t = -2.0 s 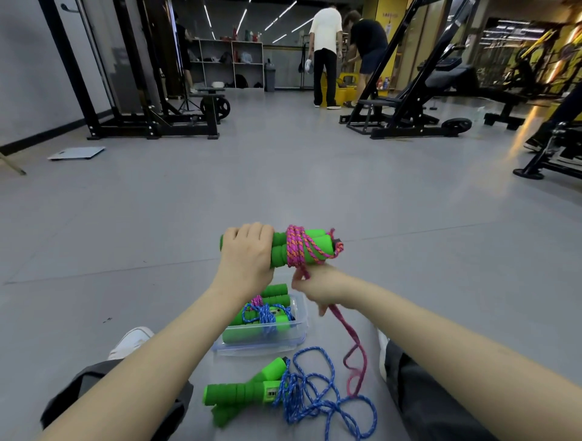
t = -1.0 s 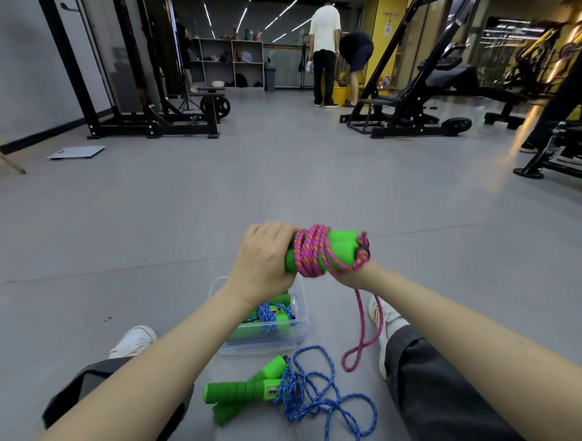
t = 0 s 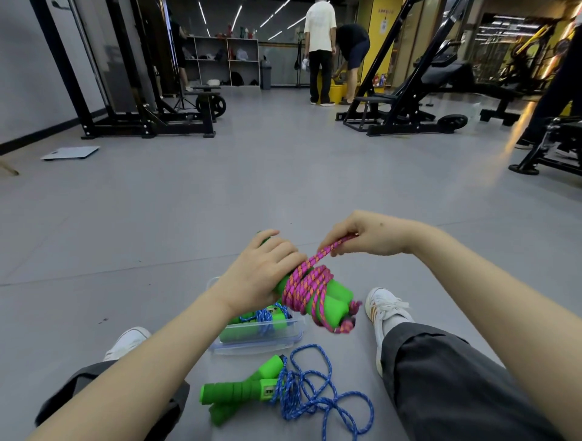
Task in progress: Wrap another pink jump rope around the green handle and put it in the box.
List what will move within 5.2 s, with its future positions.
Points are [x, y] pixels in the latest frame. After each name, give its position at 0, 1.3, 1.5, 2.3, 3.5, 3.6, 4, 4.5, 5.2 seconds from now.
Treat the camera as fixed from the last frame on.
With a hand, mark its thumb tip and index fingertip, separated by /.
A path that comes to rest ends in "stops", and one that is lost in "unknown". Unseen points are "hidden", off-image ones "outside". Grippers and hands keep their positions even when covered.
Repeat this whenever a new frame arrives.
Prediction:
pink jump rope with green handles: [303, 289] [266, 223] [268, 224] [297, 227] [297, 234] [298, 237] [297, 237] [293, 240] [297, 235]
left hand: [284, 279]/[304, 256] [281, 236]/[288, 238] [285, 242]/[289, 237] [317, 248]/[308, 235] [317, 258]/[302, 229] [318, 260]/[304, 233] [313, 259]/[304, 225] [305, 258]/[305, 234] [300, 254]/[303, 239]
right hand: [337, 250]/[316, 251] [308, 193]/[315, 211] [306, 186]/[301, 198] [320, 191]/[308, 189] [308, 213]/[307, 210] [309, 216]/[308, 214] [306, 217]/[313, 227] [306, 221]/[300, 198] [310, 194]/[320, 186]

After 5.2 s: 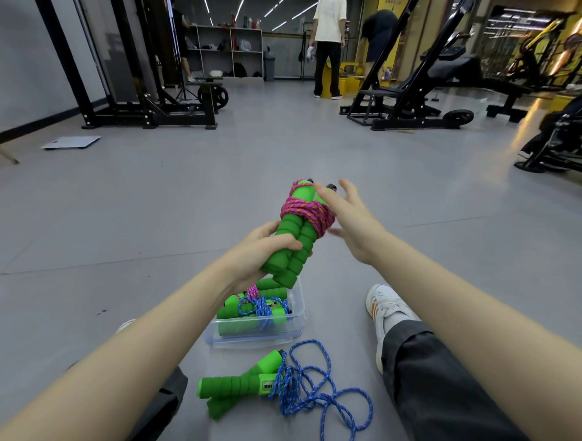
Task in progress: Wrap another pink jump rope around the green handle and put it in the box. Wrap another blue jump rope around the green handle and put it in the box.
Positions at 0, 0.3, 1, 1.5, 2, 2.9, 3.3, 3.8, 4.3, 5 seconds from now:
pink jump rope with green handles: [299, 229] [283, 251] [228, 259] [233, 265] [237, 270] [250, 299] stops
blue jump rope with green handles: [267, 385] [267, 385] [267, 385] [267, 385] [267, 385] [265, 382] [263, 318] [278, 273] [186, 218] [201, 189]
left hand: [301, 249]/[305, 233] [292, 273]/[303, 257] [232, 273]/[224, 260] [232, 290]/[230, 272] [235, 287]/[235, 269] [244, 411]/[244, 377] [236, 308]/[247, 305] [260, 290]/[279, 245] [172, 234]/[171, 208] [219, 207]/[212, 201]
right hand: [314, 187]/[324, 179] [313, 208]/[294, 217] [275, 253]/[278, 255] [280, 267]/[279, 273] [290, 285]/[283, 270] [289, 360]/[282, 357] [290, 299]/[287, 302] [292, 247]/[280, 261] [335, 293]/[336, 306] [315, 210]/[301, 219]

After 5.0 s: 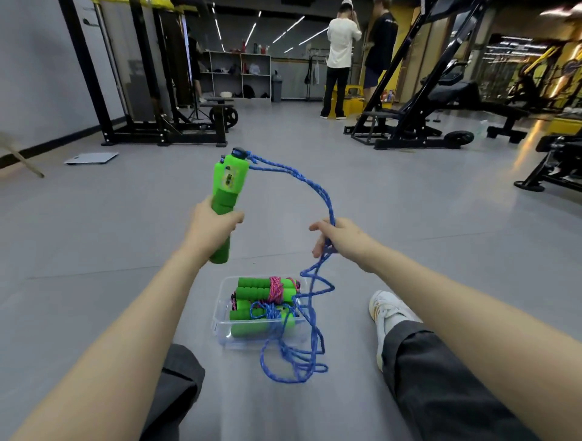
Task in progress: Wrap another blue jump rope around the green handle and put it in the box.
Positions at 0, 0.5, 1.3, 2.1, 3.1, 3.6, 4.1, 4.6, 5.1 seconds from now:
blue jump rope with green handles: [226, 200] [272, 228] [261, 229] [279, 242] [261, 235] [293, 278] [305, 242] [281, 279] [308, 244]
left hand: [242, 215]/[236, 211] [287, 223]/[289, 227] [273, 241]/[283, 243] [260, 252]/[275, 217] [246, 247]/[242, 235] [278, 276]/[288, 256] [283, 255]/[285, 238] [256, 269]/[273, 254] [274, 252]/[286, 235]
right hand: [323, 220]/[310, 228] [285, 284]/[290, 290] [298, 252]/[293, 219] [303, 220]/[296, 234] [282, 280]/[282, 281] [322, 234]/[312, 227] [301, 261]/[311, 265] [311, 241]/[300, 236] [299, 281]/[303, 287]

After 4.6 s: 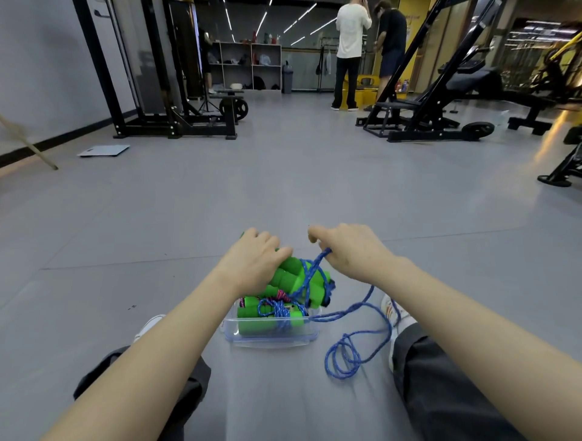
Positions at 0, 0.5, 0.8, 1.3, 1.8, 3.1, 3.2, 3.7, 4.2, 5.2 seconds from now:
blue jump rope with green handles: [291, 278] [320, 242] [285, 249] [319, 302] [301, 243] [301, 257] [293, 250] [270, 274] [321, 305] [238, 255]
left hand: [265, 268]/[283, 252] [284, 250]/[297, 232] [257, 253]/[268, 244] [293, 282]/[307, 273] [284, 251]/[298, 227] [281, 265]/[298, 234] [260, 270]/[280, 236] [247, 265]/[267, 243] [298, 284]/[325, 258] [217, 261]/[223, 238]
right hand: [324, 240]/[312, 234] [310, 282]/[314, 288] [311, 293]/[324, 283] [333, 239]/[326, 242] [313, 282]/[310, 288] [304, 286]/[307, 293] [309, 293]/[309, 295] [323, 253]/[307, 262] [349, 256]/[340, 262] [305, 275]/[310, 236]

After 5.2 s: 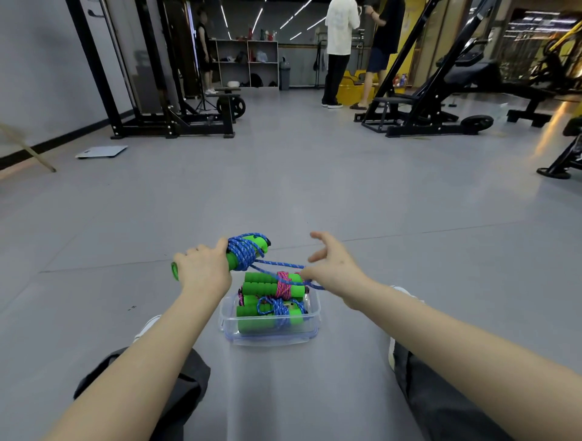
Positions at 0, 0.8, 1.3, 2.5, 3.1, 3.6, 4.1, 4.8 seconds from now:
blue jump rope with green handles: [235, 255] [262, 279] [302, 267] [287, 237] [288, 242] [299, 245] [299, 249] [289, 258]
left hand: [214, 261]/[220, 238] [239, 275]/[255, 255] [290, 275]/[295, 233] [302, 253]/[307, 248] [305, 257]/[305, 245] [317, 261]/[317, 249] [312, 274]/[318, 252] [299, 279]/[305, 261]
right hand: [302, 273]/[307, 234] [311, 232]/[272, 222] [337, 245]/[319, 223] [321, 207]/[319, 220] [312, 215]/[302, 203] [308, 222]/[305, 219] [306, 243]/[311, 243] [290, 247]/[286, 228]

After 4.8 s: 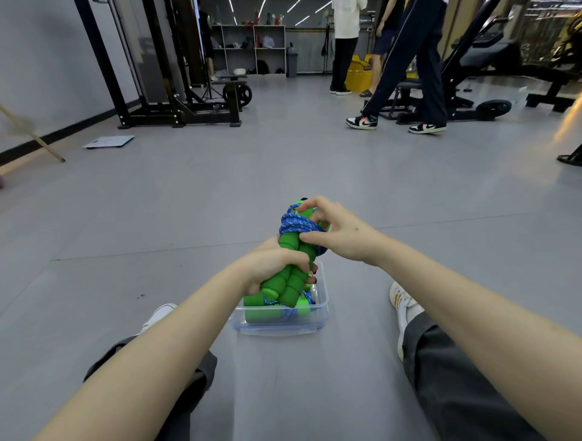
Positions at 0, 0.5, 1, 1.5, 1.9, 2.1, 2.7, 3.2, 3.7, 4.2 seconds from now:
pink jump rope with green handles: [297, 280] [297, 280] [297, 280] [297, 280] [297, 280] [297, 280] [297, 280] [297, 280] [297, 280] [271, 288]
blue jump rope with green handles: [296, 247] [300, 258] [295, 258] [309, 269] [294, 309] [288, 300] [275, 284] [282, 321] [282, 329] [284, 328]
transparent plastic box: [280, 302] [280, 302] [280, 302] [277, 299] [280, 325] stops
left hand: [306, 269]/[313, 251] [314, 276]/[320, 267] [291, 284]/[289, 241] [247, 313]/[266, 305] [252, 345]/[265, 343] [294, 313]/[276, 292] [253, 271]/[269, 268] [263, 314]/[260, 297] [273, 320]/[265, 304] [276, 325]/[266, 301]
right hand: [297, 236]/[293, 216] [305, 242]/[298, 228] [294, 236]/[302, 240] [324, 250]/[324, 263] [310, 282]/[319, 293] [295, 273]/[315, 287] [279, 315]/[273, 282] [293, 326]/[289, 295] [295, 330]/[293, 313] [299, 297]/[294, 280]

